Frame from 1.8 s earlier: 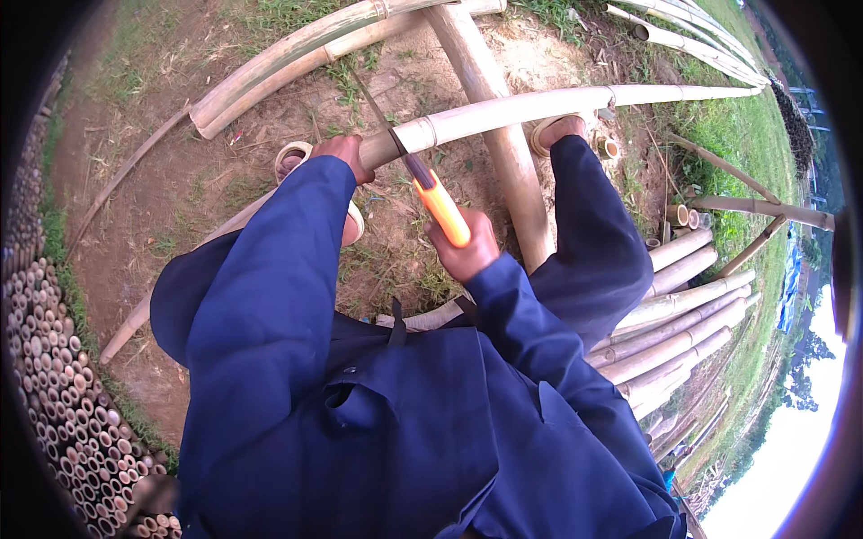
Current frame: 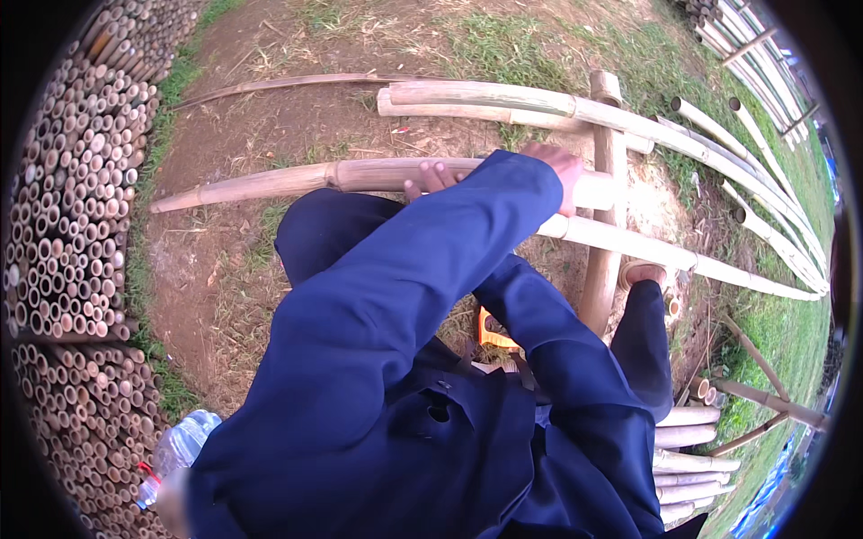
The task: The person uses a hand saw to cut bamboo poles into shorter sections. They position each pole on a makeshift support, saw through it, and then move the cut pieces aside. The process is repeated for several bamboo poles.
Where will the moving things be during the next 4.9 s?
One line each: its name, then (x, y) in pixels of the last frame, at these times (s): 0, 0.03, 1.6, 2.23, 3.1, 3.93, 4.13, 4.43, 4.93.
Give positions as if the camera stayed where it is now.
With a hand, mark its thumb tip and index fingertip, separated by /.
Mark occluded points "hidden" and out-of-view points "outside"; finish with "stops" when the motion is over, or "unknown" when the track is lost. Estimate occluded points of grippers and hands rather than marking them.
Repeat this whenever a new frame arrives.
shorter bamboo section: (384, 174) (376, 178) (698, 326) (730, 485) (648, 506) (657, 462) (678, 458) stops
long pale bamboo pole: (667, 255) (667, 255) (667, 255) (667, 255) (667, 255) (673, 244) (678, 250) (680, 235) (672, 199)
left hand: (563, 212)/(560, 183) (568, 216)/(564, 186) (678, 117)/(671, 115) (683, 439)/(686, 415) (606, 100)/(598, 78) (575, 249)/(578, 206) (564, 236)/(559, 208) (549, 216)/(552, 187) (312, 144)/(323, 116)
right hand: (423, 216)/(408, 184) (425, 205)/(415, 170) (584, 471)/(619, 467) (484, 480)/(505, 487) (572, 488)/(566, 493) (602, 486)/(613, 490) (620, 461)/(630, 467) (661, 431)/(676, 432) (678, 374)/(684, 370)

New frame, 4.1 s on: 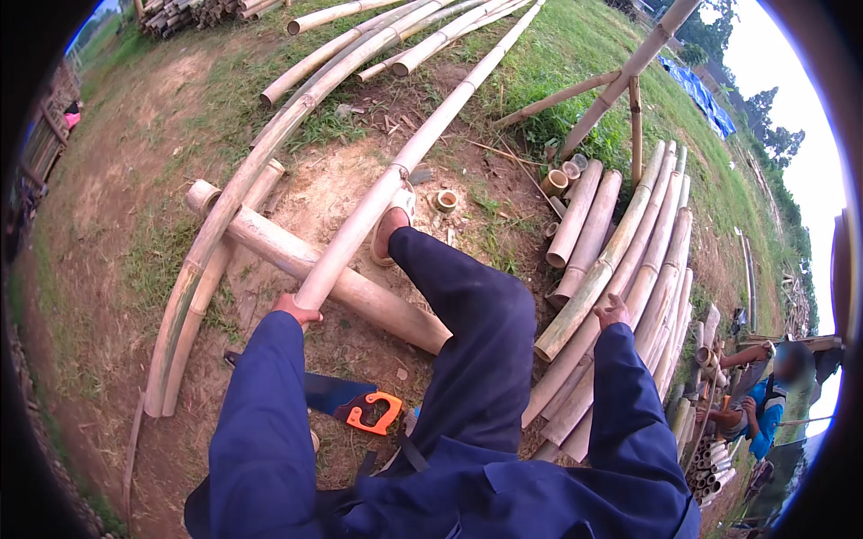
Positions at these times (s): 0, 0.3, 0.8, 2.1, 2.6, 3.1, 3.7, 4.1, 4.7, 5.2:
hand saw with orange handle: (326, 393) (326, 393) (326, 393) (326, 393) (326, 393) (326, 393) (322, 385) (335, 383) (306, 383) (420, 359)
long pale bamboo pole: (402, 167) (378, 166) (306, 193) (360, 177) (340, 186) (276, 248) (250, 324) (239, 354) (229, 351) (291, 275)
left hand: (319, 318)/(297, 303) (289, 334)/(267, 314) (180, 486)/(161, 469) (284, 309)/(256, 288) (275, 335)/(256, 316) (203, 489)/(189, 461) (212, 509)/(202, 501) (221, 516)/(207, 508) (213, 518)/(190, 502) (196, 505)/(188, 499)
right hand: (594, 310)/(608, 296) (575, 273)/(586, 250) (509, 250)/(512, 234) (471, 343)/(480, 298) (468, 353)/(476, 308) (431, 356)/(428, 316) (378, 427)/(380, 410) (393, 417)/(394, 414) (366, 410)/(348, 395) (550, 364)/(546, 347)

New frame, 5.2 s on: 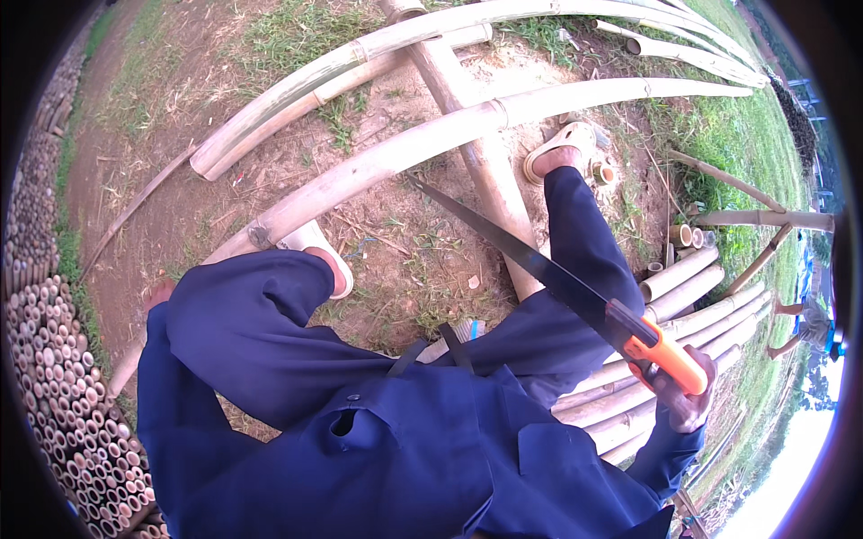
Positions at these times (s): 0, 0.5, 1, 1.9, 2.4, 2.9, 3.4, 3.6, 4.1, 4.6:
hand saw with orange handle: (573, 292) (560, 228) (516, 219) (465, 204) (498, 233) (512, 241) (491, 204) (502, 232) (486, 191) (489, 189)
long pale bamboo pole: (465, 125) (532, 135) (519, 122) (560, 114) (521, 120) (506, 124) (501, 124) (498, 124) (503, 125) (508, 122)
left hand: (170, 279)/(165, 268) (372, 182)/(360, 131) (391, 193)/(383, 158) (377, 200)/(365, 163) (385, 199)/(373, 164) (392, 199)/(378, 162) (392, 197)/(380, 163) (391, 199)/(377, 164) (397, 199)/(379, 164) (294, 71)/(298, 83)
right hand: (654, 375)/(657, 360) (586, 319)/(593, 306) (549, 310)/(557, 307) (489, 308)/(493, 284) (514, 315)/(515, 308) (532, 331)/(532, 320) (521, 293)/(522, 290) (529, 320)/(531, 311) (510, 280)/(517, 264) (518, 279)/(518, 265)

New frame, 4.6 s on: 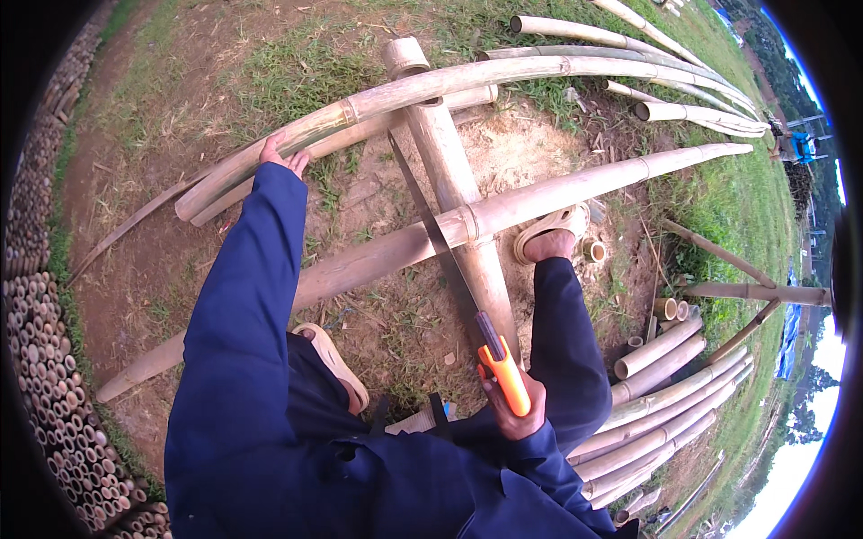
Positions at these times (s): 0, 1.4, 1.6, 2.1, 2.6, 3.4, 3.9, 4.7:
hand saw with orange handle: (465, 290) (472, 327) (465, 312) (454, 271) (453, 275) (455, 281) (450, 266) (464, 303)
left hand: (276, 128)/(283, 136) (374, 273)/(358, 238) stops
right hand: (485, 382)/(487, 367) (493, 412)/(495, 402) (490, 400)/(492, 390) (478, 377)/(479, 368) (474, 367)/(479, 361) (482, 382)/(486, 374) (472, 365)/(478, 359) (489, 399)/(492, 391)

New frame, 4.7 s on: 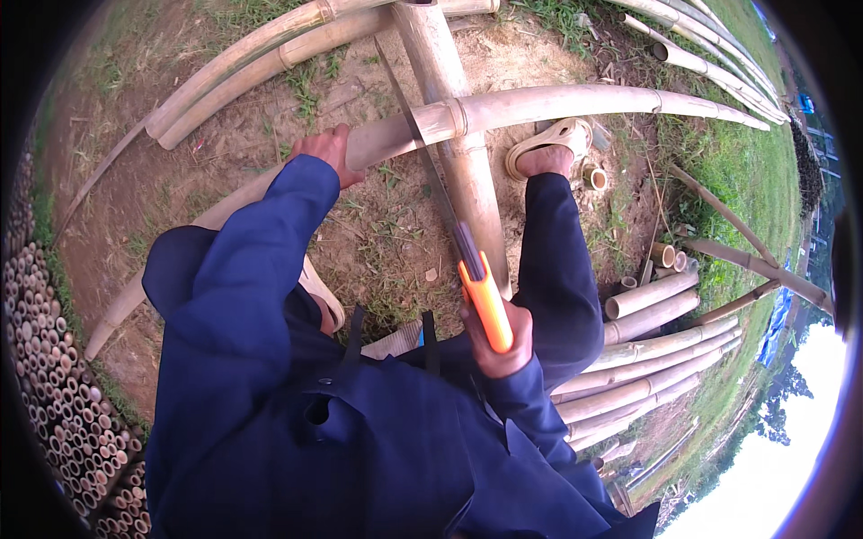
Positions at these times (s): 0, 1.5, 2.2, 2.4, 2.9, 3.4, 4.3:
hand saw with orange handle: (448, 209) (477, 280) (443, 202) (463, 246) (441, 193) (453, 230) (471, 269)
right hand: (469, 322)/(474, 313) (490, 369)/(493, 351) (466, 308)/(472, 301) (482, 344)/(487, 333) (467, 314)/(471, 309) (478, 334)/(480, 317) (488, 355)/(491, 332)

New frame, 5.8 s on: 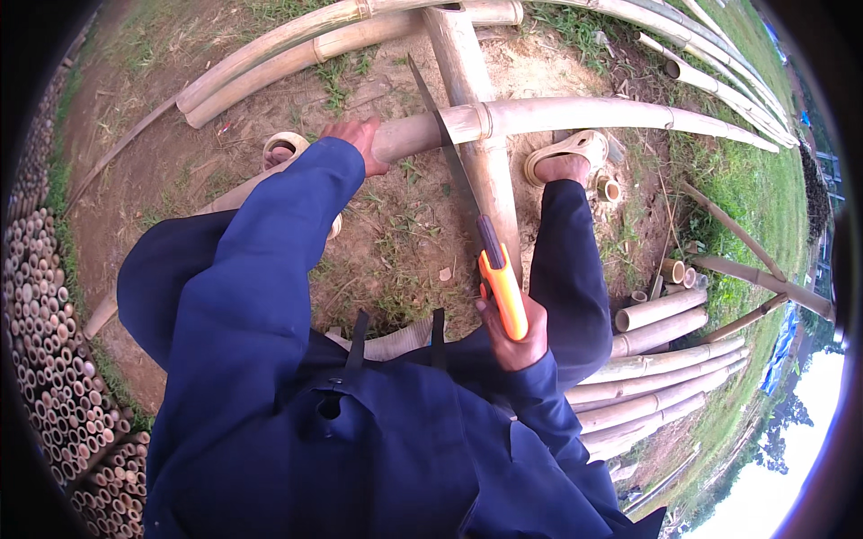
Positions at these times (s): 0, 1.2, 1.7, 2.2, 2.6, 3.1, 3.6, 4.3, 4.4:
hand saw with orange handle: (469, 202) (468, 200) (494, 256) (489, 246) (499, 264) (484, 231) (469, 188) (481, 239) (489, 258)
right hand: (486, 315)/(492, 302) (486, 305)/(491, 292) (507, 348)/(511, 323) (506, 336)/(509, 313) (515, 349)/(518, 331) (498, 313)/(505, 292) (475, 271)/(482, 259) (492, 326)/(497, 302) (496, 342)/(500, 316)

